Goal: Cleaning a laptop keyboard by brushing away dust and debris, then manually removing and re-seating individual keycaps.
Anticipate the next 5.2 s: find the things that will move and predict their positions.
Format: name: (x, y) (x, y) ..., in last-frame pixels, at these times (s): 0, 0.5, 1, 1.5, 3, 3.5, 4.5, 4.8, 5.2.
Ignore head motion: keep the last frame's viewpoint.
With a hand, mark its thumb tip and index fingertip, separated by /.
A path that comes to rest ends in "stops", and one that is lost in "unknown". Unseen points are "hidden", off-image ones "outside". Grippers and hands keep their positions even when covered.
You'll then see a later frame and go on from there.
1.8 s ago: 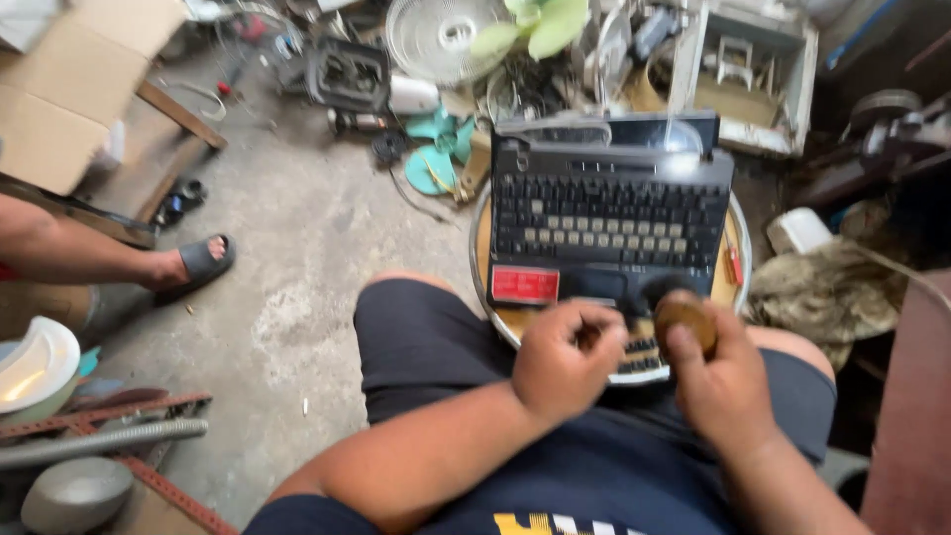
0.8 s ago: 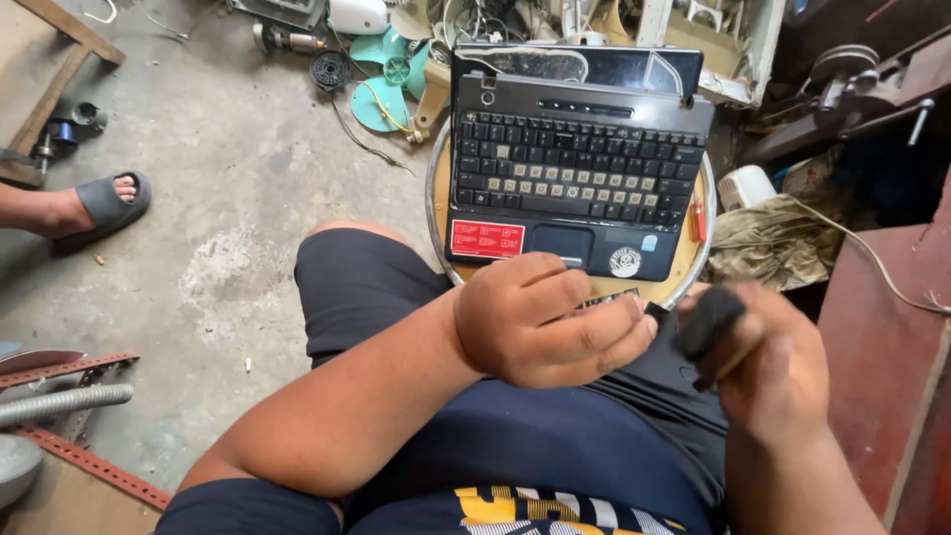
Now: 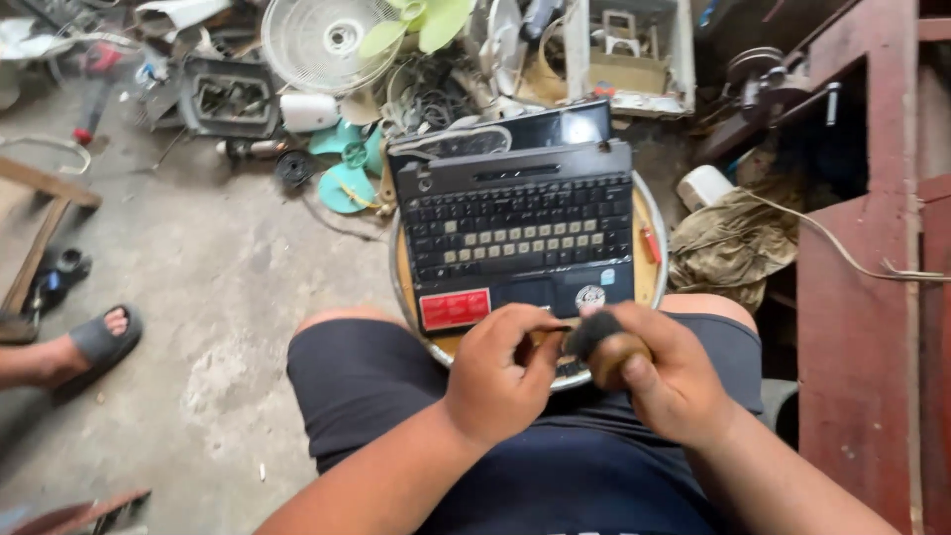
wooden brush with black bristles: (606, 349) (579, 309) (543, 298) (533, 336) (636, 237) stops
small black keycap: (566, 324) (538, 325) (503, 322) (490, 351) (557, 337) (564, 353) (571, 346) (574, 344) (555, 335)
left hand: (555, 342)/(552, 323) (537, 338)/(531, 325) (499, 337)/(494, 321) (521, 348)/(516, 332) (551, 351)/(544, 320) (556, 355)/(550, 347) (570, 377)/(576, 359) (561, 364)/(554, 342) (551, 357)/(558, 344)
right hand: (624, 355)/(582, 334) (585, 322)/(568, 281) (544, 308)/(541, 267) (538, 362)/(531, 294) (570, 355)/(563, 331) (566, 367)/(565, 341) (583, 346)/(572, 352) (593, 348)/(587, 340) (582, 346)/(566, 347)

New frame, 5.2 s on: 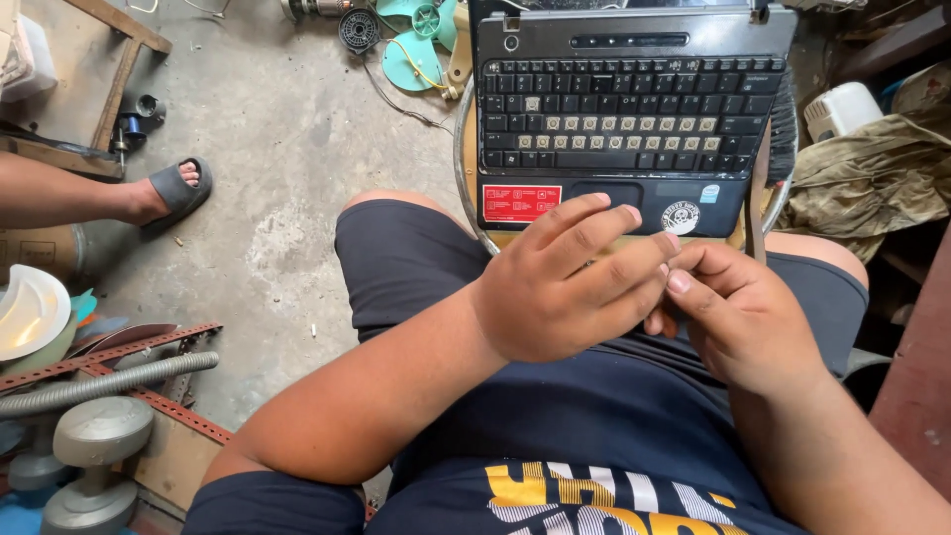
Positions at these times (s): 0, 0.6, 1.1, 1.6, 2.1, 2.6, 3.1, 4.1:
wooden brush with black bristles: (770, 163) (770, 163) (763, 182) (783, 162) (837, 213) (692, 248) (716, 305) (626, 168)
small black keycap: (654, 259) (623, 235) hidden hidden hidden hidden (643, 288) hidden
left hand: (650, 283)/(665, 268) (613, 243)/(619, 229) (595, 229)/(588, 223) (595, 215)/(603, 197) (601, 203)/(603, 186) (622, 250)/(627, 232) (623, 302)/(631, 288) (507, 122)/(519, 121)
right hand: (679, 280)/(656, 277) (731, 212)/(734, 184) (756, 213)/(793, 143) (782, 208)/(815, 144) (895, 205)/(814, 206) (669, 301)/(701, 225) (684, 353)/(728, 357) (633, 185)/(658, 142)

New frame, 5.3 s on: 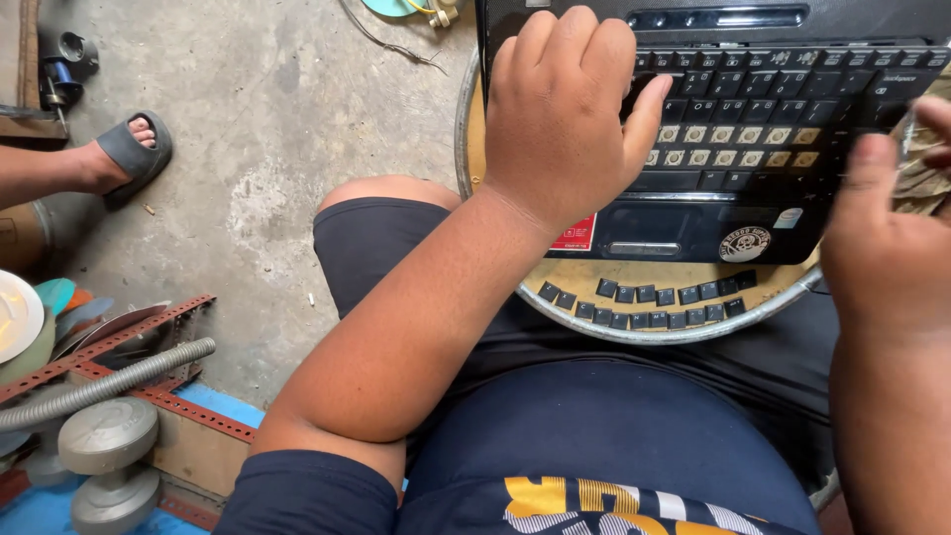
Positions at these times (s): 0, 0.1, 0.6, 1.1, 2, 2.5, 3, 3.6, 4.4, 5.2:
small black keycap: hidden hidden (668, 81) (668, 85) (648, 72) (637, 65) (644, 91) (648, 80) (651, 84) (641, 82)
left hand: (653, 64)/(619, 72) (647, 76)/(622, 69) (642, 88)/(652, 39) (643, 81)/(645, 73) (644, 75)/(627, 67) (615, 64)/(611, 52) (626, 93)/(627, 78) (629, 88)/(611, 87) (634, 86)/(624, 96) (616, 94)/(609, 66)
right hand: (881, 139)/(917, 109) (792, 129)/(810, 102) (682, 90)/(688, 69) (698, 100)/(700, 84) (693, 66)/(685, 53) (649, 75)/(652, 52) (671, 101)/(678, 83) (676, 81)/(685, 81) (685, 84)/(691, 90) (667, 83)/(671, 53)

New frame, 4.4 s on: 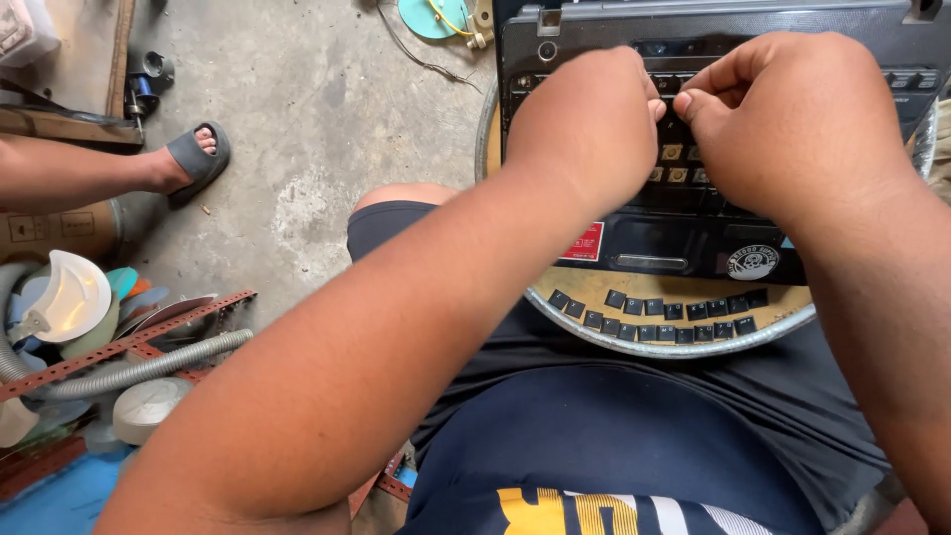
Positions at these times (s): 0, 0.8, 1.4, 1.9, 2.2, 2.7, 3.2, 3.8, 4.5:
left hand: (648, 106)/(640, 115) (630, 114)/(622, 88) (637, 109)/(618, 96) (630, 114)/(623, 92) (638, 97)/(618, 93) (627, 97)/(613, 93) (627, 109)/(630, 84) (639, 113)/(635, 93) (647, 96)/(629, 104)
right hand: (703, 104)/(710, 109) (681, 103)/(685, 74) (662, 120)/(675, 100) (696, 102)/(703, 91) (693, 97)/(710, 88) (694, 104)/(709, 99) (677, 117)/(682, 83) (677, 122)/(688, 118) (678, 115)/(683, 117)

